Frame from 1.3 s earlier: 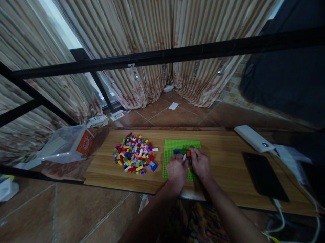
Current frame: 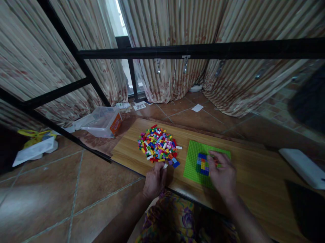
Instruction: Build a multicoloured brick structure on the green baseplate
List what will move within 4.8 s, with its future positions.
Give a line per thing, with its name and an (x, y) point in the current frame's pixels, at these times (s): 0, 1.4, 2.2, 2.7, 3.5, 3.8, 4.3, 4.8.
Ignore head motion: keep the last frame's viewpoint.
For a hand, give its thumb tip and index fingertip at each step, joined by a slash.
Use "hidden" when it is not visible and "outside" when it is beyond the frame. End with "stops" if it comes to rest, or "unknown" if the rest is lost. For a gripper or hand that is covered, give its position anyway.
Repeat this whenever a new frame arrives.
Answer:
dark blue brick: (176, 164) (222, 172) (216, 167) (215, 166) hidden hidden hidden (215, 167)
right hand: (208, 160)/(207, 155) (220, 175)/(225, 165) (217, 170)/(225, 162) (215, 168)/(223, 161) (216, 163)/(223, 161) (215, 163)/(221, 162) (215, 163)/(216, 162) (223, 163)/(216, 162)

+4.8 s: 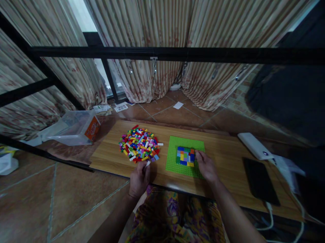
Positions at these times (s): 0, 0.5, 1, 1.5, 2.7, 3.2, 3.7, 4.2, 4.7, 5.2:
long white brick: (148, 164) (182, 155) (186, 151) (186, 152) (187, 152) (187, 152) (186, 152) (188, 153) (186, 152) (186, 152)
left hand: (149, 167)/(149, 165) (182, 156)/(184, 156) (186, 152)/(187, 152) (185, 152)/(186, 146) (183, 149)/(187, 148) (183, 149)/(187, 148) (189, 156)/(187, 148) (194, 160)/(188, 149) (167, 166)/(167, 156) (128, 156)/(128, 151)
right hand: (198, 152)/(194, 152) (202, 155)/(198, 153) (202, 156)/(197, 154) (200, 156)/(197, 153) (195, 157)/(192, 151) (194, 157)/(191, 152) (192, 155)/(193, 151) (192, 155)/(194, 154) (197, 153)/(197, 155) (197, 157)/(197, 157)

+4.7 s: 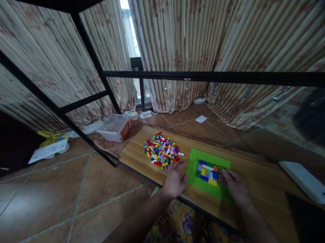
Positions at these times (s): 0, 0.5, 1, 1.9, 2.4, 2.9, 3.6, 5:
long red brick: hidden hidden hidden hidden hidden (173, 144) (166, 157) (170, 153)
left hand: (187, 176)/(189, 165) (151, 157)/(152, 152) (174, 151)/(176, 146) (177, 152)/(178, 145) (179, 151)/(180, 145) (170, 142)/(174, 143) (168, 148)/(169, 152) (175, 155)/(172, 155)

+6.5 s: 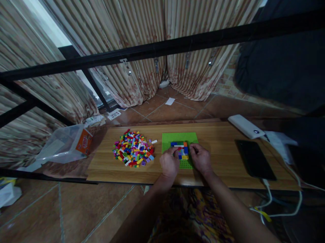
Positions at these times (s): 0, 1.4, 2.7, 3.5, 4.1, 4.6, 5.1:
long red brick: (178, 150) (183, 155) (183, 152) stops
left hand: (177, 151)/(179, 149) (185, 156)/(185, 154) (184, 155)/(185, 153) (185, 157)/(184, 154) (130, 159)/(131, 155) (106, 154)/(105, 151) (107, 150)/(110, 148)
right hand: (191, 147)/(188, 148) (190, 147)/(188, 148) (191, 147)/(188, 148) (190, 148)/(188, 149) (189, 146)/(188, 146) (183, 153)/(188, 146) (180, 152)/(185, 145)

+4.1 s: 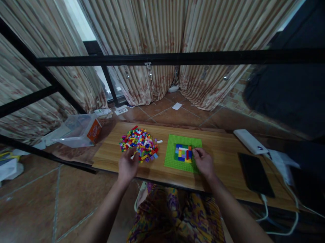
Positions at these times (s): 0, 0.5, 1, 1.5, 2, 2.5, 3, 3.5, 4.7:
light blue brick: (155, 156) (155, 156) (155, 156) (155, 156) (163, 156) (193, 159) (190, 157) stops
left hand: (137, 153)/(138, 149) (114, 145)/(113, 142) (114, 141)/(117, 140) stops
right hand: (194, 150)/(192, 151) (186, 156)/(191, 150) (184, 154)/(189, 149) (155, 158)/(153, 153) (165, 158)/(165, 154) (193, 159)/(197, 158) (188, 158)/(193, 158) (194, 154)/(197, 157) (191, 154)/(192, 161)

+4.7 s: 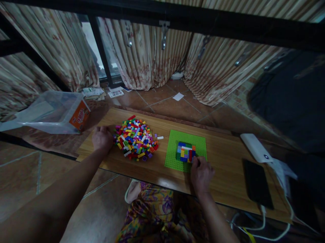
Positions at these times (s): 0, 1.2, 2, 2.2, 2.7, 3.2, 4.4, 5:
long red brick: (190, 155) (195, 150) hidden hidden hidden (196, 154) stops
small red brick: (156, 147) (156, 147) (156, 147) (156, 147) (156, 147) (157, 148) (165, 158) (153, 144)
right hand: (196, 157)/(194, 163) (198, 152)/(196, 142) (184, 134)/(191, 129) (184, 134)/(191, 130) (173, 143)/(173, 138) (157, 150)/(154, 147) (166, 162)/(164, 154) (152, 148)/(150, 142)

